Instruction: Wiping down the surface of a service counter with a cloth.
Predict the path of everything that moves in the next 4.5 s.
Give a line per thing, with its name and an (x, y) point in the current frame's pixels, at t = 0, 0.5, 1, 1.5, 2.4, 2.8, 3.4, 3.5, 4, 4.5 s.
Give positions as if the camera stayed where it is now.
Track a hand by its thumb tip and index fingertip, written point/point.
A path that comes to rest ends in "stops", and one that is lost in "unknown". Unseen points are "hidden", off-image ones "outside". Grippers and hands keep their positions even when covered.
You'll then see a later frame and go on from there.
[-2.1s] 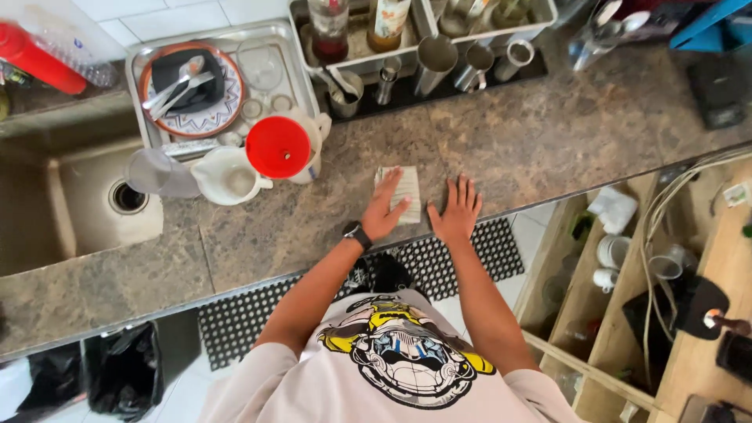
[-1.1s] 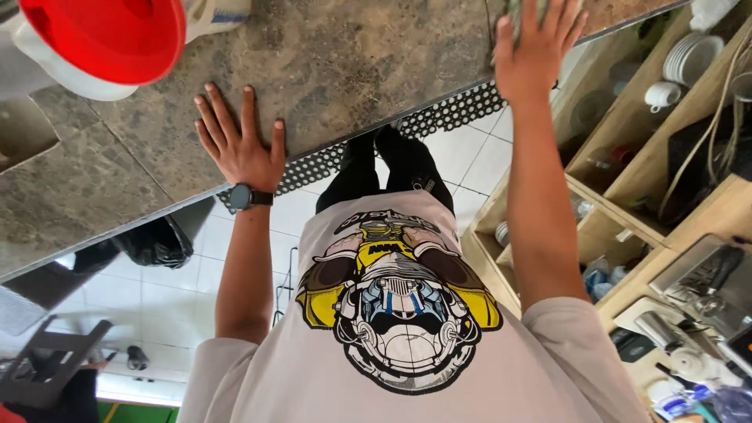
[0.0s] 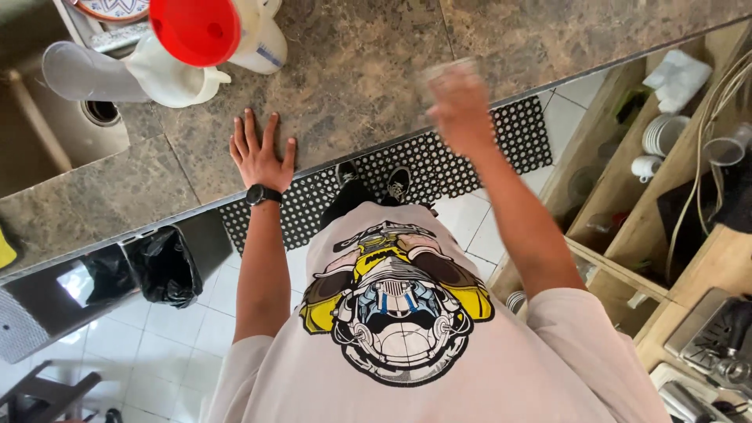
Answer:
small folded pale cloth: (449, 82) (370, 107) (340, 99) (457, 67) (436, 86) (370, 84) (396, 68) (345, 109) (456, 35) (472, 39)
right hand: (431, 108)/(421, 85) (358, 127)/(351, 107) (333, 124)/(326, 95) (422, 76)/(436, 46) (408, 104)/(415, 73) (353, 97)/(358, 66) (378, 82)/(388, 51) (346, 125)/(341, 92) (422, 47)/(436, 23) (438, 54)/(454, 23)

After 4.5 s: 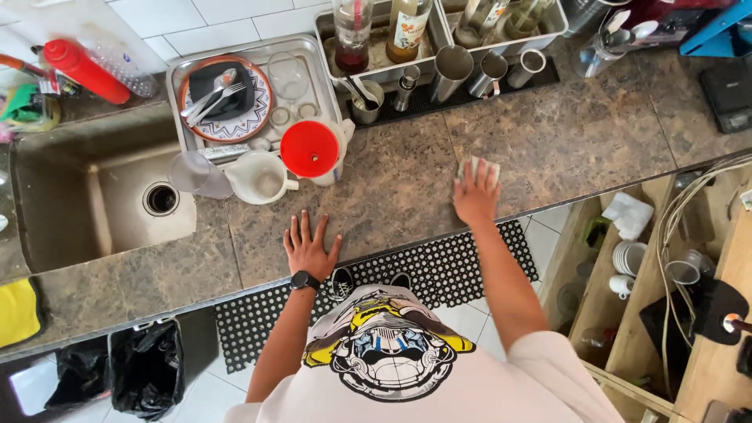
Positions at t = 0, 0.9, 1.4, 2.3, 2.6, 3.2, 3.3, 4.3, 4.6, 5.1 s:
small folded pale cloth: (478, 175) (397, 205) (408, 183) (442, 195) (377, 195) (391, 202) (370, 216) (467, 186) (395, 217) (410, 190)
left hand: (341, 238)/(327, 215) (340, 238)/(326, 215) (339, 239)/(325, 216) (337, 240)/(322, 216) (334, 239)/(320, 217) (312, 241)/(298, 219) stops
right hand: (453, 183)/(464, 163) (390, 227)/(386, 207) (396, 201)/(393, 175) (417, 205)/(422, 187) (368, 213)/(366, 189) (378, 220)/(379, 198) (363, 234)/(357, 212) (436, 196)/(449, 177) (389, 235)/(381, 215) (397, 204)/(399, 182)

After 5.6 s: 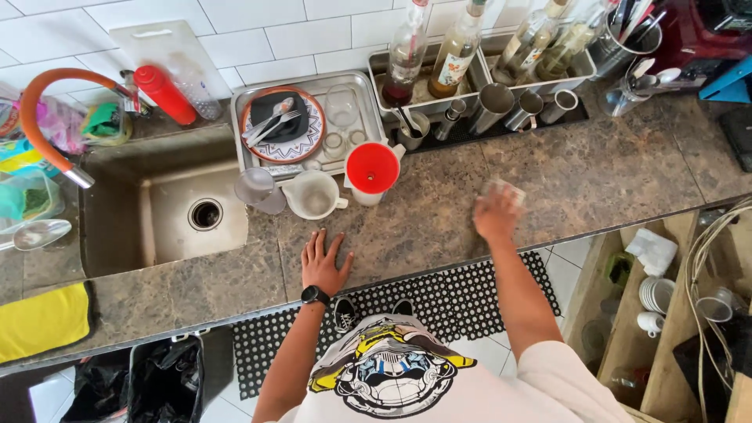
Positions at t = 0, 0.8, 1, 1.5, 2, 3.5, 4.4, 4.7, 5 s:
small folded pale cloth: (504, 197) (465, 197) (464, 222) (480, 190) (528, 201) (458, 213) (461, 228) (471, 212) (449, 230)
right hand: (476, 201)/(490, 186) (452, 214)/(453, 189) (450, 239)/(448, 214) (460, 203)/(465, 178) (501, 205)/(514, 188) (442, 224)/(447, 209) (449, 243)/(446, 222) (447, 216)/(461, 199) (436, 252)/(434, 250)

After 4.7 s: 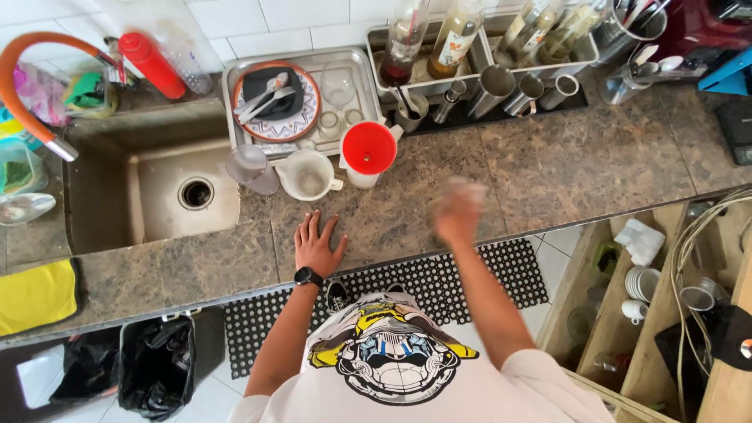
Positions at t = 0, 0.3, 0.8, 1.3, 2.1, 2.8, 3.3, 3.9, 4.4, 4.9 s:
small folded pale cloth: (465, 195) (443, 212) (400, 221) (442, 202) (415, 214) (425, 220) (427, 197) (470, 181) (501, 196) (436, 221)
right hand: (441, 198)/(455, 182) (429, 233)/(428, 232) (395, 242)/(390, 221) (423, 216)/(428, 194) (408, 233)/(404, 212) (417, 236)/(415, 213) (410, 214)/(415, 193) (448, 193)/(458, 175) (480, 201)/(491, 181) (425, 238)/(417, 225)

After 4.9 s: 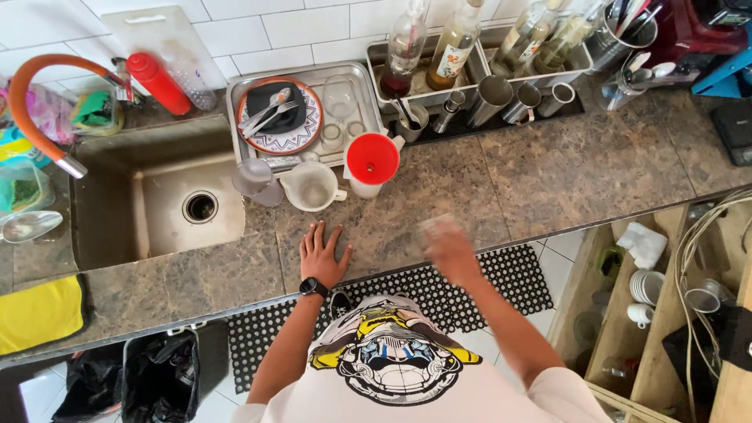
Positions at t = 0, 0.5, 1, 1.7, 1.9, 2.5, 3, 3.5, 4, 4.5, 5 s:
small folded pale cloth: (439, 230) (415, 217) (508, 203) (498, 211) (493, 206) (507, 207) (414, 235) (436, 205) (498, 209) (411, 230) (359, 244)
left hand: (350, 246)/(341, 226) (351, 246)/(342, 226) (350, 246)/(340, 226) (351, 246)/(341, 227) (352, 247)/(341, 227) (349, 245)/(339, 226) (349, 247)/(340, 226) (349, 247)/(339, 227) (348, 246)/(338, 225) (343, 246)/(336, 227) (340, 245)/(324, 222)
right hand: (429, 248)/(421, 235) (400, 234)/(398, 210) (483, 203)/(501, 189) (480, 215)/(487, 194) (470, 209)/(483, 192) (487, 212)/(499, 193) (406, 254)/(397, 236) (420, 212)/(424, 193) (474, 210)/(491, 196) (395, 244)/(394, 222) (349, 263)/(348, 237)

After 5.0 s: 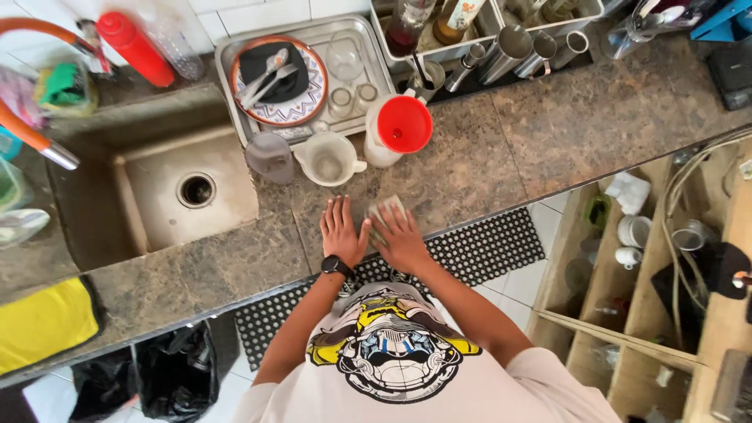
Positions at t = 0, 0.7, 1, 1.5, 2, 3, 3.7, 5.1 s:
small folded pale cloth: (387, 216) (426, 200) (486, 183) (528, 168) (549, 156) (532, 161) (473, 180) (466, 186)
plastic pitcher with red funnel: (397, 129) (397, 129) (416, 123) (528, 85) (538, 76) stops
white measuring jug: (329, 159) (329, 159) (329, 159) (329, 159) (329, 159) (441, 131) (463, 111) (463, 111)
left hand: (369, 220)/(349, 198) (403, 170)/(344, 124) (431, 141)/(393, 100) (519, 113)/(502, 68) (466, 149)/(455, 111) (440, 161)/(449, 109) (374, 191)/(355, 187) (431, 147)/(401, 124)
right hand: (377, 237)/(375, 210) (409, 223)/(413, 201) (462, 203)/(468, 178) (510, 177)/(516, 158) (520, 163)/(535, 143) (510, 172)/(519, 151) (456, 198)/(464, 172) (452, 190)/(461, 169)

